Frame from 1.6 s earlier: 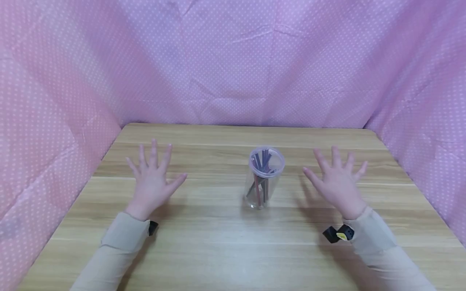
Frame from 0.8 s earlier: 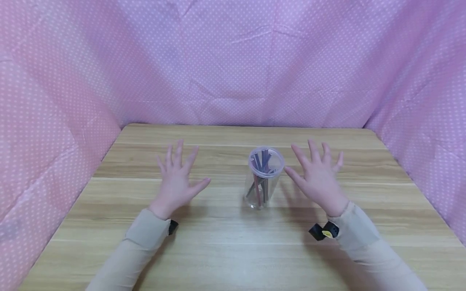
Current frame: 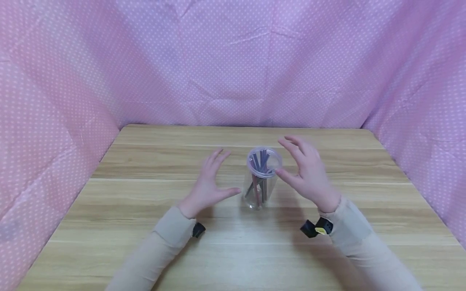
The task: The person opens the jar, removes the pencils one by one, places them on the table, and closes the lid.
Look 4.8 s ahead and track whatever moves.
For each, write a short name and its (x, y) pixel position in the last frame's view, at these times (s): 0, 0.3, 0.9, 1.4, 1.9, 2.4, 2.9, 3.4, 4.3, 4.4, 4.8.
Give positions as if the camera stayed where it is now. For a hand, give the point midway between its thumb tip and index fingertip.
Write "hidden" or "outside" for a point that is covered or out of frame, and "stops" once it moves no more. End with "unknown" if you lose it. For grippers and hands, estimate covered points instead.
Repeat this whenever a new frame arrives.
left hand: (233, 172) (243, 175) (254, 180) (258, 180) (259, 176) (259, 175) (259, 175) (259, 176) stops
right hand: (276, 154) (268, 159) (262, 165) stops

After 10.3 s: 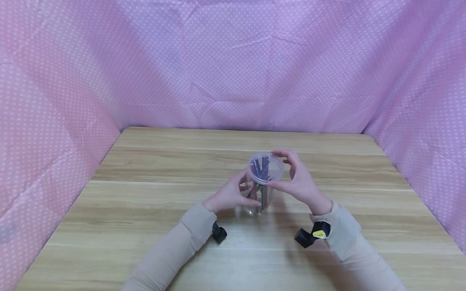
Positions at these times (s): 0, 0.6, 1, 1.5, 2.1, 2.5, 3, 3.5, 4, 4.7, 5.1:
right hand: (269, 169) (270, 167) (271, 165) (261, 167) (266, 164) (264, 167) (267, 169) (266, 166) (264, 165) (261, 166) (259, 165)

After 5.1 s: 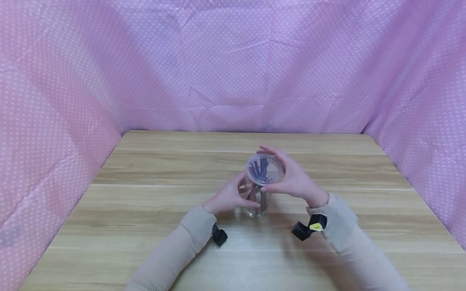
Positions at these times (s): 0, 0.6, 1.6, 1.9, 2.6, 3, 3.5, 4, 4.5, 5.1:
clear round plastic lid: (264, 170) (264, 168) (265, 163) (273, 161) (291, 159) (294, 165) (294, 183) (286, 195) (284, 198) (284, 199)
right hand: (260, 169) (259, 171) (262, 164) (269, 162) (287, 159) (290, 164) (291, 185) (286, 197) (282, 198) (280, 201)

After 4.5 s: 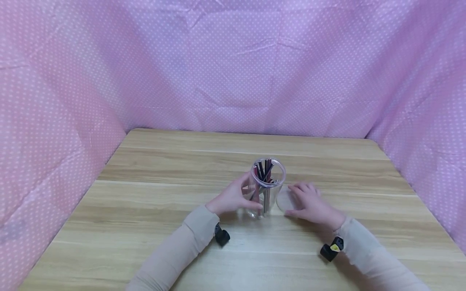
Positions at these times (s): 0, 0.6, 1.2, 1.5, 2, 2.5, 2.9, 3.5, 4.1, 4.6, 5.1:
right hand: (286, 201) (285, 204) (287, 193) (290, 186) (293, 172) (285, 166) (282, 166) (276, 168) (274, 170) (271, 172) (268, 172)

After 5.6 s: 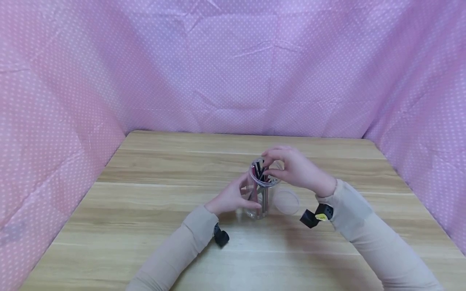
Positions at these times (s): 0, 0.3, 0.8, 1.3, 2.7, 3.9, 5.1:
dark blue striped pencil: (258, 185) (258, 183) (267, 170) (277, 160) (274, 159) (311, 181) (310, 195)
right hand: (264, 171) (264, 168) (279, 143) (290, 129) (286, 133) (310, 150) (303, 169)

